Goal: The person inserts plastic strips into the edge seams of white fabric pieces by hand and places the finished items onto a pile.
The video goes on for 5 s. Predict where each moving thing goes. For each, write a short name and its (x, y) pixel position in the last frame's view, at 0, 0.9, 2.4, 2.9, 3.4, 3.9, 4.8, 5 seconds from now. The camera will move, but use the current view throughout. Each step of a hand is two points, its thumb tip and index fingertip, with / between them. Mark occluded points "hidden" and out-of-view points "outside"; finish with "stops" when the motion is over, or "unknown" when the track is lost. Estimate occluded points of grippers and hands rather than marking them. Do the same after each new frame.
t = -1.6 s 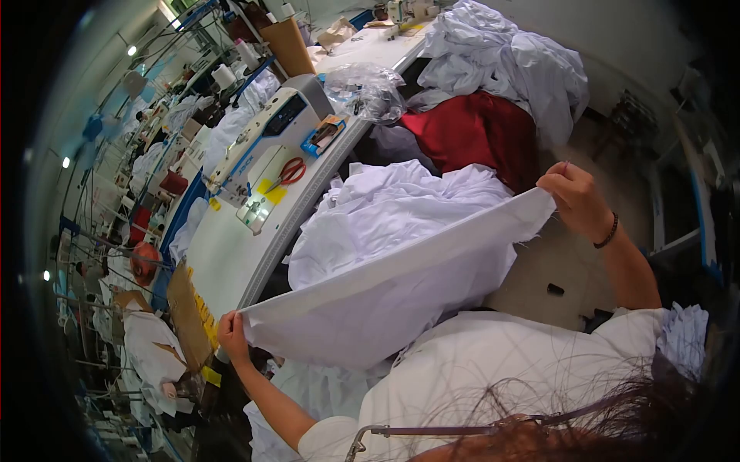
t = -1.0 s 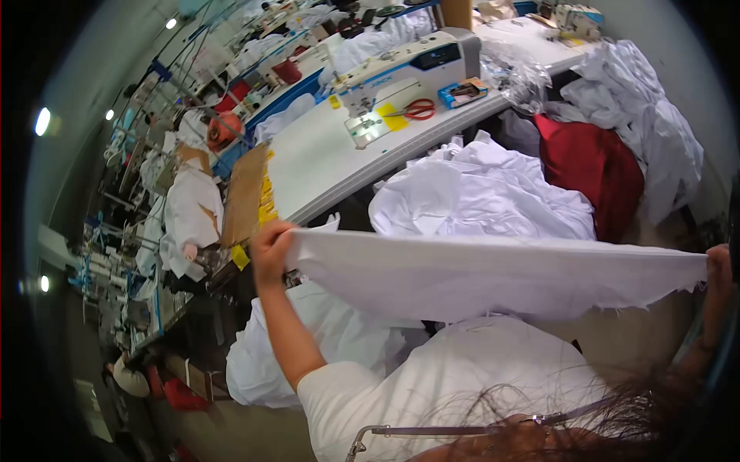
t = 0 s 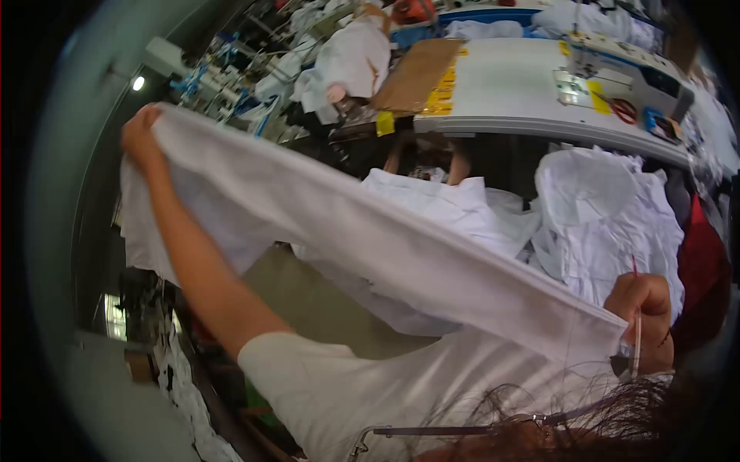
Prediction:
white fabric piece: (358, 237) (396, 241) (426, 242) (427, 244) (425, 242) stops
thin translucent plastic strip: (637, 329) hidden (562, 221) (546, 225) (551, 229) (549, 228) (551, 224) (556, 226)
left hand: (153, 110)/(154, 109) (474, 209)/(468, 194) (525, 240)/(526, 237) (520, 248)/(522, 243) (516, 248)/(519, 242) (515, 243)/(516, 239) (514, 243)/(516, 238) (512, 238)/(516, 237)
right hand: (628, 319)/(625, 322) (566, 233)/(565, 233) (547, 237)/(544, 228) (551, 220)/(540, 228) (539, 229)/(535, 235) (525, 233)/(527, 235) (525, 230)/(527, 231) (533, 224)/(533, 222)

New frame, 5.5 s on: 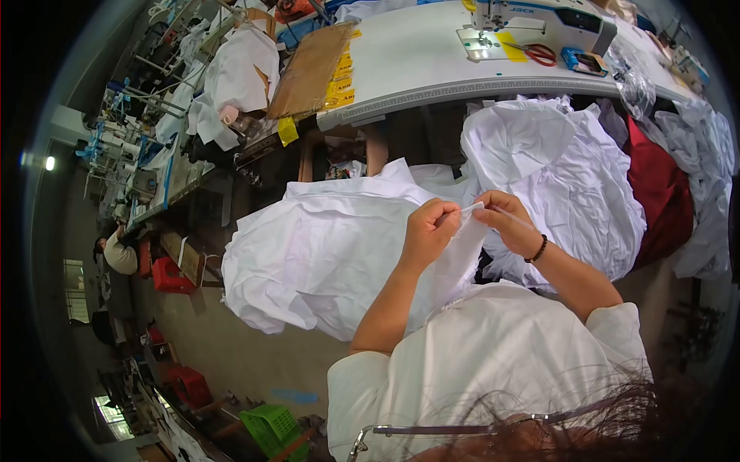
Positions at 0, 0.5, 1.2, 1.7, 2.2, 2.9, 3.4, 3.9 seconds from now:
thin translucent plastic strip: (511, 217) (515, 222) (497, 199) (507, 197) (498, 203) (506, 240) (514, 235) (518, 239)
right hand: (478, 214)/(475, 213) (481, 211)/(478, 212) (505, 185)/(484, 187) (485, 204)/(477, 212) (483, 209)/(478, 215) (470, 228)/(469, 212) (477, 223)/(477, 218) (479, 225)/(479, 216)

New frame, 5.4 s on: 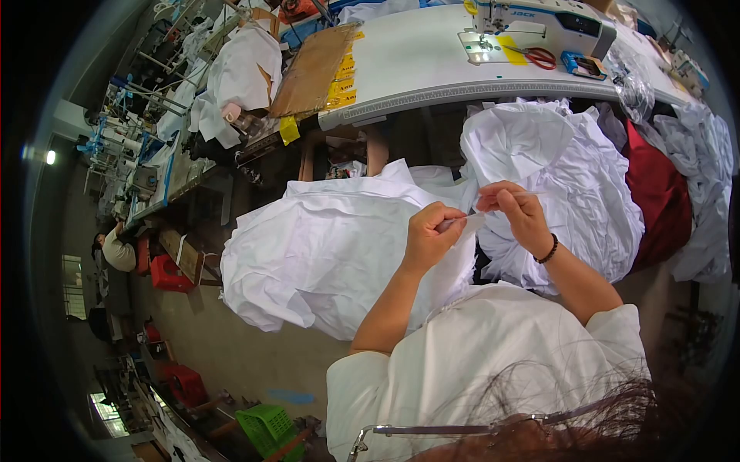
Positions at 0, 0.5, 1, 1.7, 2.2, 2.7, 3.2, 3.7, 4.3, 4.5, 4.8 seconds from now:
thin translucent plastic strip: (495, 202) (493, 207) (493, 208) (494, 208) (520, 228) (503, 236) (502, 241) (509, 227) (512, 222) (505, 218) (513, 228)
right hand: (497, 196)/(482, 190) (477, 210)/(479, 210) (476, 211)/(478, 209) (478, 212)/(482, 212) (487, 204)/(486, 199) (476, 211)/(479, 207) (473, 215)/(475, 211) (469, 215)/(468, 208) (472, 211)/(470, 207) (475, 204)/(477, 195) (476, 214)/(476, 208)

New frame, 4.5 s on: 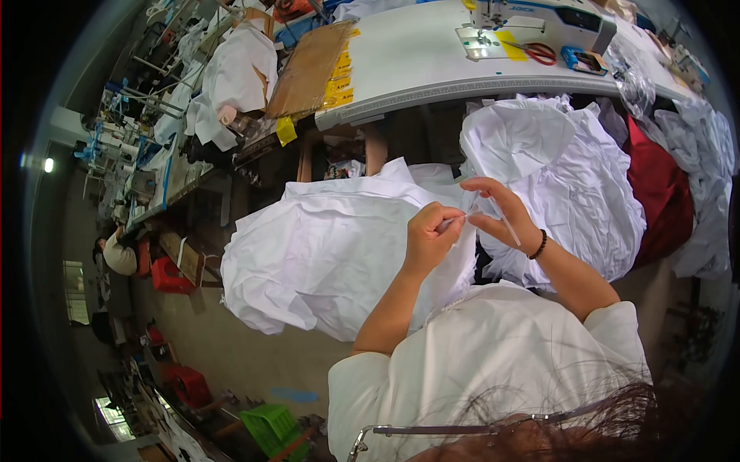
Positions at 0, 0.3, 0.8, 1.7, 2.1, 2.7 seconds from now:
white fabric piece: (362, 255) (362, 256) (356, 255) (337, 237) stops
thin translucent plastic strip: (506, 223) (515, 232) (524, 228) hidden hidden hidden
white fabric piece: hidden hidden (561, 181) (626, 155) (653, 167) (606, 175)
left hand: (460, 220)/(461, 219) (460, 220)/(457, 212) (416, 201)/(415, 197) (527, 117)/(529, 112) (509, 86)/(512, 82) (566, 44)/(565, 39)
right hand: (476, 209)/(478, 199) (477, 218)/(477, 212) (495, 203)/(496, 199) (622, 221)/(639, 213) (604, 234)/(625, 218) (604, 225)/(617, 218)

